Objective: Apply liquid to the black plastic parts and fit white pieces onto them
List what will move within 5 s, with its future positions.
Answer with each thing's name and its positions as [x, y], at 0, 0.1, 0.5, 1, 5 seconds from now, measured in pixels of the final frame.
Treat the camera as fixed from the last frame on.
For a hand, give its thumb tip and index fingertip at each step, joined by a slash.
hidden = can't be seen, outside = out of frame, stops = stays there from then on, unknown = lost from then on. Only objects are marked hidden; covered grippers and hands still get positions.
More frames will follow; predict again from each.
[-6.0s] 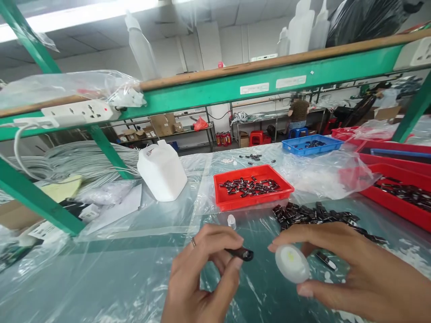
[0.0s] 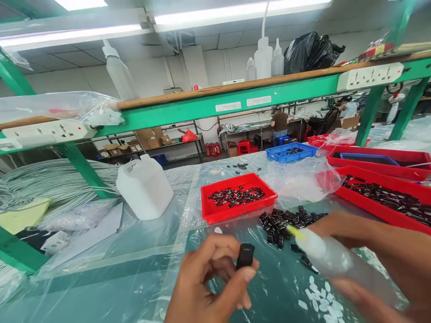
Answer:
small squeeze bottle with yellow tip: hidden [308, 245] [251, 280] [246, 298] hidden
black plastic shell: [245, 257] [244, 254] [223, 236] [220, 245] [248, 249]
left hand: [249, 262]/[243, 261] [250, 258]/[238, 254] [226, 230]/[233, 236] [219, 235]/[213, 256] [251, 243]/[234, 258]

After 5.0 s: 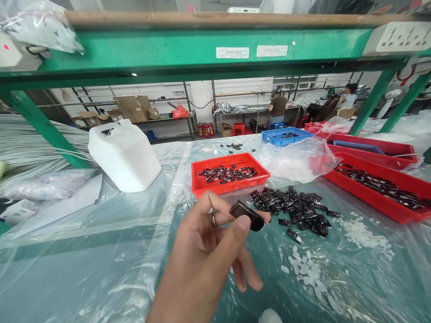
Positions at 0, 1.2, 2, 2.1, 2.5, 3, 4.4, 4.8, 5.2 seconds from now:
black plastic shell: [247, 216] hidden [202, 245] [200, 244] [199, 287] [207, 283] hidden hidden hidden
white oval plastic piece: hidden hidden [285, 269] [284, 267] [271, 274] [205, 288] hidden hidden hidden

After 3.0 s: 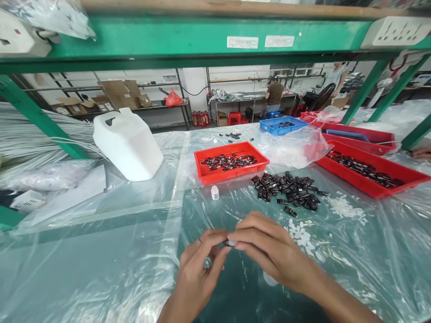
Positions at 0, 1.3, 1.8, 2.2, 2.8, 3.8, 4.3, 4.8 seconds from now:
black plastic shell: [228, 243] hidden hidden hidden [228, 242] [214, 244] [213, 243] [215, 240]
white oval plastic piece: [232, 242] hidden hidden hidden [228, 240] [213, 239] [214, 237] [216, 236]
small white plastic piece: hidden hidden hidden [346, 203] [224, 240] hidden hidden hidden
right hand: [239, 247]/[227, 242] [274, 231]/[268, 212] [335, 207]/[335, 203] [341, 205]/[340, 204] [230, 237]/[224, 242] [226, 247]/[217, 247] [226, 248]/[213, 246] [230, 228]/[217, 219]

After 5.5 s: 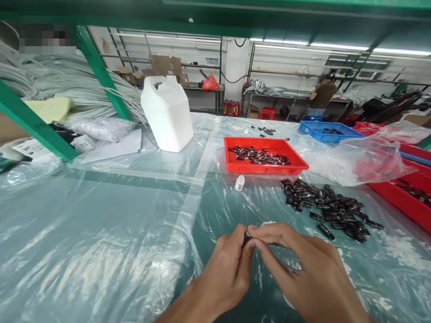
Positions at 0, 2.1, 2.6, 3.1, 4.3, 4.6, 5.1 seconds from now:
black plastic shell: hidden hidden [324, 229] [328, 222] [366, 290] [363, 268] [382, 270]
right hand: [265, 240]/[256, 237] [374, 202]/[367, 193] [316, 214]/[314, 207] [339, 225]/[326, 219] [394, 288]/[386, 287] [371, 274]/[378, 267] [414, 317]/outside

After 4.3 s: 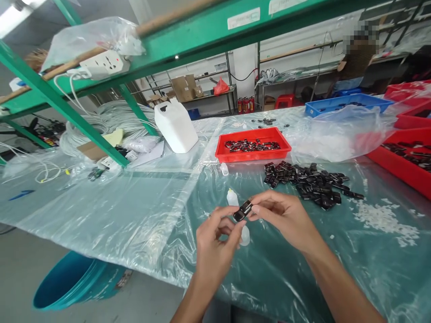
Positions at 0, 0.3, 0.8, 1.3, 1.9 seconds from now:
black plastic shell: [243, 211] [244, 200] stops
left hand: [242, 221]/[239, 211] [234, 208]/[226, 189] [243, 197]/[250, 193] stops
right hand: [253, 207]/[251, 207] [252, 204]/[250, 198] [263, 222]/[250, 209] [260, 219]/[247, 207] [257, 218]/[246, 209]

